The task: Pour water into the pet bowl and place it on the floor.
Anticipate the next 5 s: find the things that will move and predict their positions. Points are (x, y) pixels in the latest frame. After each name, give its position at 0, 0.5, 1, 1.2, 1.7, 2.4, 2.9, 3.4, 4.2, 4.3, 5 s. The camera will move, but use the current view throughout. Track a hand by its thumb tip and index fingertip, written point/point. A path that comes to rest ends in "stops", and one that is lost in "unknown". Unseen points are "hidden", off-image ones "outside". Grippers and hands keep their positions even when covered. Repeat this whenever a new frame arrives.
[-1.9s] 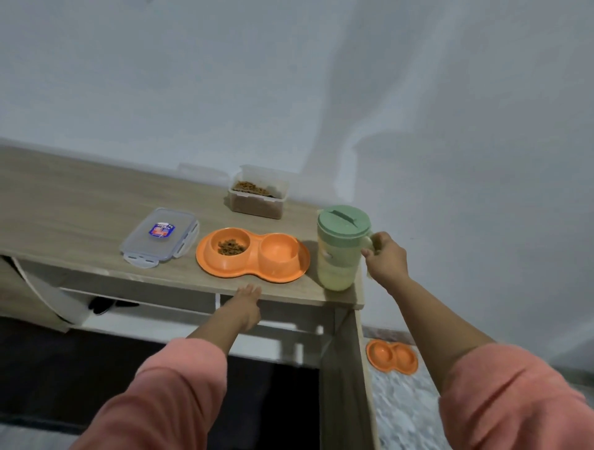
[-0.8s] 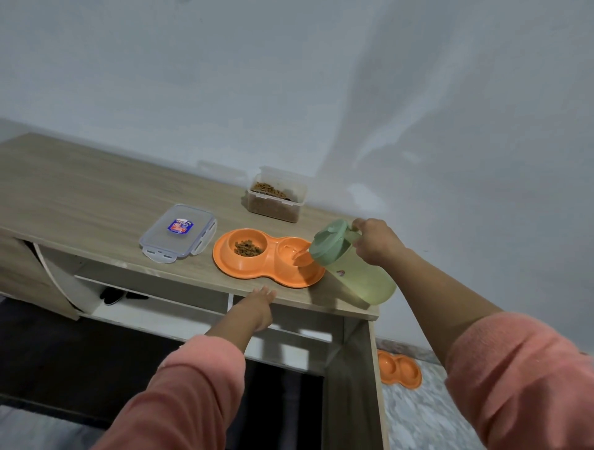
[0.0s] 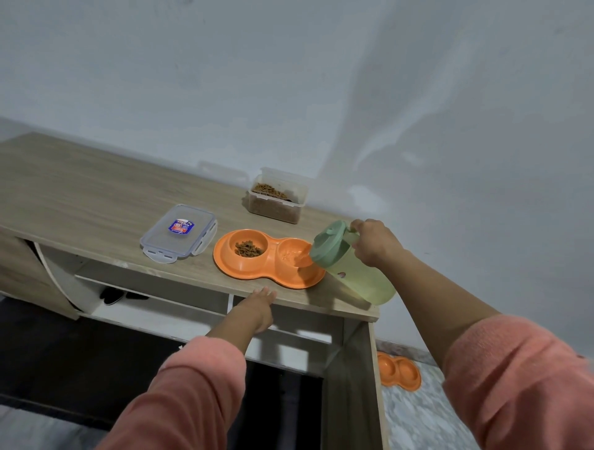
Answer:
orange double pet bowl: (270, 259) (270, 259) (270, 259) (270, 259) (270, 259) (269, 257) (266, 282) (329, 354) (479, 443) (492, 429) (517, 369)
left hand: (259, 311)/(272, 285) (262, 310)/(272, 285) (268, 306)/(269, 287) (264, 303)/(266, 288) (234, 263)/(218, 268) (236, 247)/(223, 252) (241, 256)/(230, 265) (299, 312)/(286, 313) (425, 398)/(384, 388) (439, 384)/(399, 375) (492, 356)/(453, 356)
right hand: (363, 241)/(355, 230) (368, 240)/(364, 224) (385, 258)/(389, 247) (382, 270)/(390, 259) (334, 295)/(348, 309) (296, 264)/(316, 292) (290, 296)/(296, 321) (365, 395)/(364, 425) outside outside (573, 405)/(574, 420)

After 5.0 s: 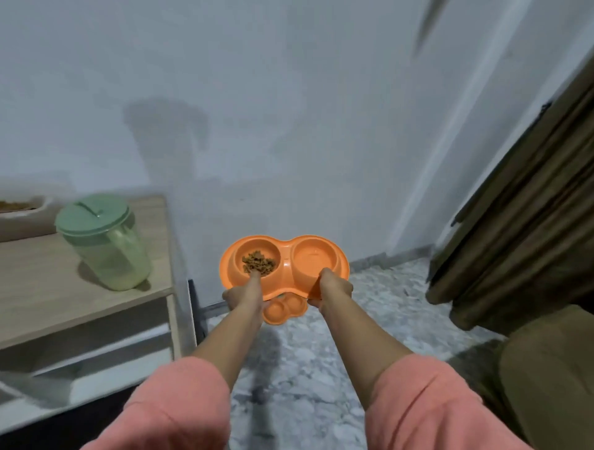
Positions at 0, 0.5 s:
orange double pet bowl: (285, 266) (277, 246)
left hand: (259, 268)/(244, 284) (257, 255)/(246, 269)
right hand: (319, 273)/(331, 281) (304, 247)/(311, 254)

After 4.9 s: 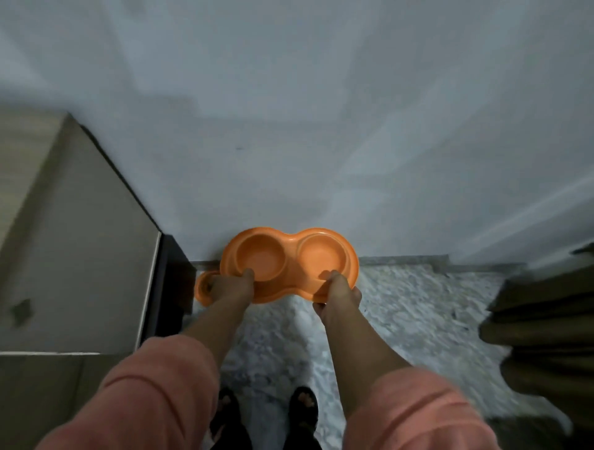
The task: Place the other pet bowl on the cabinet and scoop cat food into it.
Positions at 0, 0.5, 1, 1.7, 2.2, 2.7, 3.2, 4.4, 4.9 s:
orange double pet bowl: (291, 264) (292, 346) outside hidden hidden outside outside outside outside
left hand: (249, 267)/(215, 284) (197, 336)/(151, 348) outside unknown
right hand: (322, 275)/(344, 279) (373, 351)/(378, 353) outside unknown

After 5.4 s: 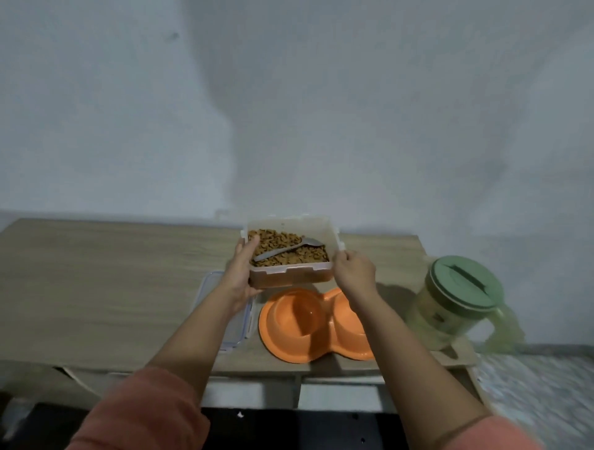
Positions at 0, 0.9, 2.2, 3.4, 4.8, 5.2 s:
clear cat food container: (291, 252) (260, 292) (243, 292) (229, 304) (240, 320) (238, 319)
metal spoon: (289, 249) (271, 284) (310, 262) (313, 268) (288, 278) (287, 275)
left hand: (261, 237)/(255, 237) (214, 272)/(231, 268) (202, 290)/(187, 275) (202, 325)/(171, 327) (208, 338)/(172, 328) (204, 341)/(172, 335)
right hand: (344, 252)/(333, 268) (252, 286)/(241, 280) (306, 262)/(294, 271) (320, 266)/(315, 272) (295, 288)/(285, 304) (305, 282)/(295, 292)

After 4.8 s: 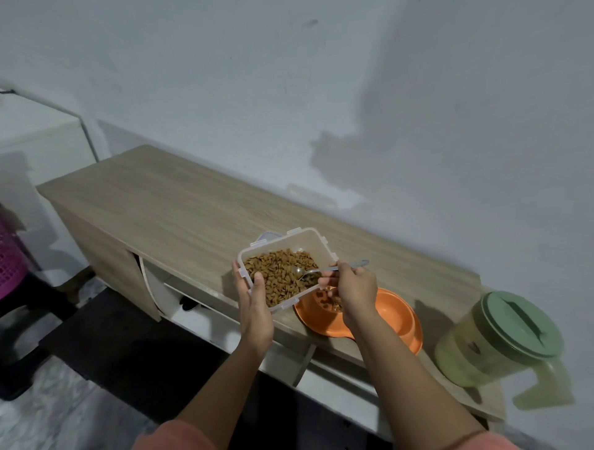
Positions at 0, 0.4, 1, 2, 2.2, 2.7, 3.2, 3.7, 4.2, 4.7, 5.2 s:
clear cat food container: (286, 270) (284, 269) (271, 262) (275, 264) (276, 267) (283, 268) (275, 268) (272, 260) (276, 259) (273, 265) (279, 262)
metal spoon: (329, 269) (330, 266) (368, 261) (318, 265) (315, 268) (320, 267) (323, 265) (369, 261) (329, 242) (263, 277) (367, 223)
left hand: (258, 269)/(233, 252) (254, 271)/(231, 258) (247, 268)/(225, 262) (247, 266)/(221, 252) (249, 271)/(223, 255) (256, 269)/(232, 251) (245, 272)/(224, 258) (246, 266)/(225, 258) (249, 257)/(227, 255) (243, 264)/(222, 253) (246, 261)/(238, 249)
right hand: (341, 261)/(329, 271) (352, 260)/(341, 264) (398, 261)/(385, 262) (333, 252)/(318, 267) (330, 257)/(314, 269) (334, 257)/(321, 270) (344, 258)/(333, 264) (397, 258)/(382, 260) (339, 243)/(332, 238) (277, 270)/(270, 264) (318, 252)/(330, 237)

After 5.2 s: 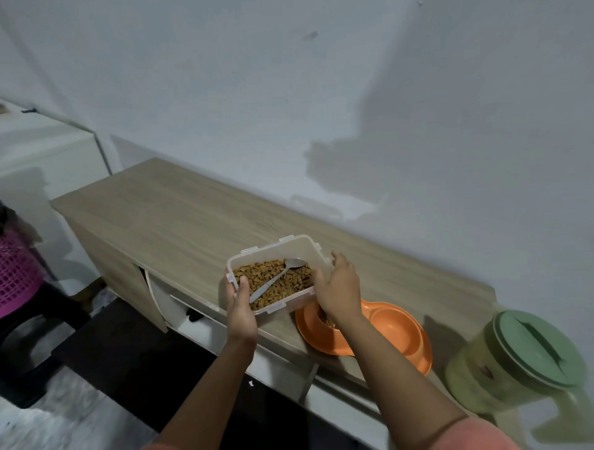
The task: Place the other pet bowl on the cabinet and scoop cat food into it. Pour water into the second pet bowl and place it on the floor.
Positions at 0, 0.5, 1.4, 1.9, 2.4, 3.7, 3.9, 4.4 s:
green lidded water pitcher: (512, 364) (512, 364) (512, 364) (512, 364) (512, 364) (515, 375) (502, 370) (490, 382)
clear cat food container: (278, 276) (329, 260) (373, 247) (376, 242) stops
left hand: (244, 276)/(237, 264) (307, 252)/(301, 236) (347, 230)/(346, 224) (351, 218)/(339, 218) (340, 216)/(338, 222) (360, 374)/(347, 360) (354, 381)/(346, 365) (349, 387)/(343, 372)
right hand: (318, 267)/(331, 251) (380, 269)/(369, 278) (408, 255)/(400, 266) (416, 246)/(414, 262) (443, 225)/(444, 240) (551, 396)/(555, 395) (545, 380)/(550, 379) (499, 360)/(515, 357)

